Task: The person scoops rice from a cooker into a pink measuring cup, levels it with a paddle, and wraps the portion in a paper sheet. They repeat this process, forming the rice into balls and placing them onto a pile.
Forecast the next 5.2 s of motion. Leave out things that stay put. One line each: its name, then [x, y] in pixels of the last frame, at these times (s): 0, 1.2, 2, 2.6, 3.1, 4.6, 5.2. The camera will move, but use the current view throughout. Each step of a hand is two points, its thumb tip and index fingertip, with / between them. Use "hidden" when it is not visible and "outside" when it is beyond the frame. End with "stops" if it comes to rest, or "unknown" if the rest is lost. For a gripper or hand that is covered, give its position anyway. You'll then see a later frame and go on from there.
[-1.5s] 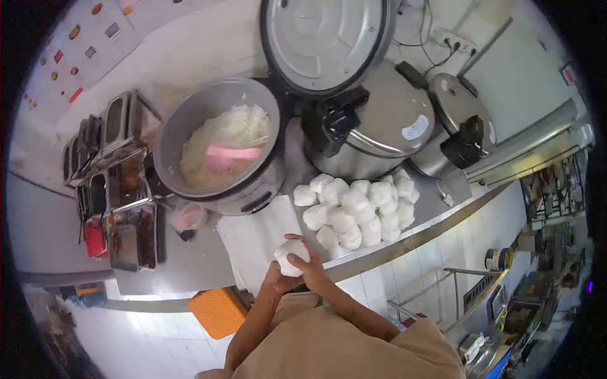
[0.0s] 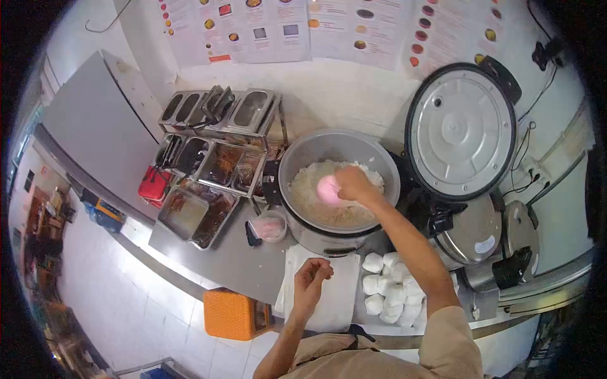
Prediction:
pink measuring cup: [330, 190] [271, 222] [287, 217] [284, 220] [273, 219] [279, 222] [312, 201]
white rice paddle: hidden [347, 200] [379, 197] [367, 223] [334, 223] [320, 210] [352, 176]
left hand: [326, 265]/[327, 262] [286, 230]/[288, 238] [304, 218]/[300, 215] [304, 219]/[299, 215] [307, 224]/[296, 224] [306, 223]/[297, 224] [306, 220]/[309, 219]
right hand: [340, 192]/[338, 179] [357, 199]/[350, 186] [381, 193]/[382, 187] [369, 213]/[360, 208] [336, 212]/[335, 214] [317, 197]/[316, 195] [345, 162]/[343, 157]

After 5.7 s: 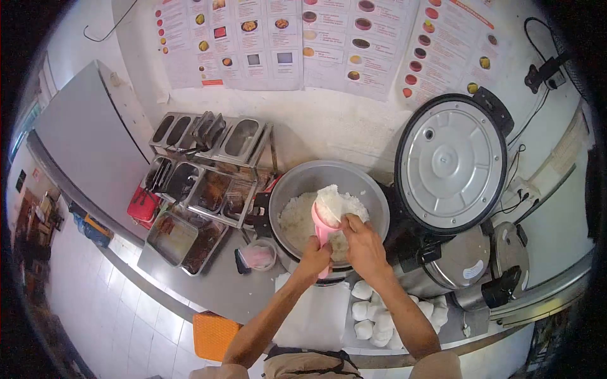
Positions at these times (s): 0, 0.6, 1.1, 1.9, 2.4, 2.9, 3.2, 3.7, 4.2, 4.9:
pink measuring cup: [324, 222] [324, 215] [317, 225] [315, 316] [342, 217] [324, 221] stops
white rice paddle: [334, 209] [335, 213] [342, 231] [343, 246] stops
white paper sheet: [315, 316] [315, 316] [315, 316] [309, 315] [311, 315] [310, 317] [312, 317] [312, 327] [313, 329] [313, 321]
molded rice portion: [328, 206] [328, 209] [317, 220] [316, 285] [316, 313] [316, 313] [316, 313] [315, 327] hidden hidden
left hand: [331, 245]/[327, 244] [331, 247]/[329, 245] [313, 251]/[311, 252] [283, 338]/[276, 337] [286, 343]/[279, 341] [285, 342]/[284, 340] [284, 341]/[283, 334] [286, 342]/[287, 339] [286, 321]/[284, 320] [316, 348]/[319, 328]
right hand: [353, 247]/[344, 223] [358, 249]/[347, 229] [346, 233]/[342, 221] [312, 321]/[320, 312] [338, 243]/[346, 228] [331, 342]/[331, 333] [341, 340]/[337, 335] [340, 346]/[341, 342] [338, 322]/[342, 324] [326, 304]/[329, 299]

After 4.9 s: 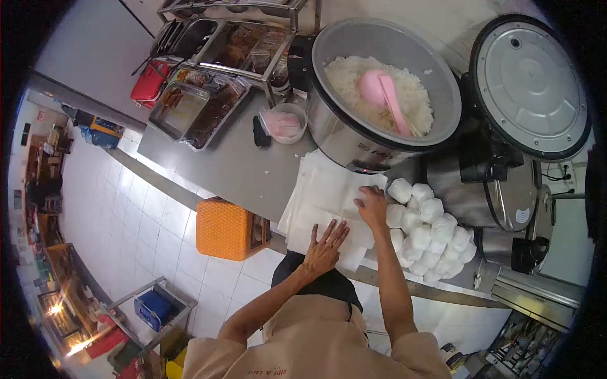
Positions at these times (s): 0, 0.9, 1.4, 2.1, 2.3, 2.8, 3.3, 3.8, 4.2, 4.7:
white paper sheet: [338, 218] [337, 223] [332, 226] [330, 230] [327, 234] [339, 234] [337, 231] [340, 227] [339, 222] [352, 243]
molded rice portion: hidden hidden hidden hidden hidden [337, 228] [336, 230] [338, 228] [338, 223] [347, 241]
left hand: [337, 255]/[347, 229] [336, 257]/[346, 232] [334, 258]/[343, 234] [310, 209]/[297, 196] [290, 200]/[282, 191] [322, 226]/[322, 211] [316, 229]/[323, 222] [318, 224]/[323, 221] [322, 218]/[325, 212] [340, 244]/[342, 231]
right hand: [359, 198]/[363, 193] [352, 198]/[355, 188] [349, 227]/[347, 224] [344, 248]/[341, 240] [344, 249]/[340, 240] [356, 235]/[357, 229] [358, 243]/[355, 232] [357, 236]/[355, 231] [355, 221]/[355, 214] [363, 241]/[366, 226]

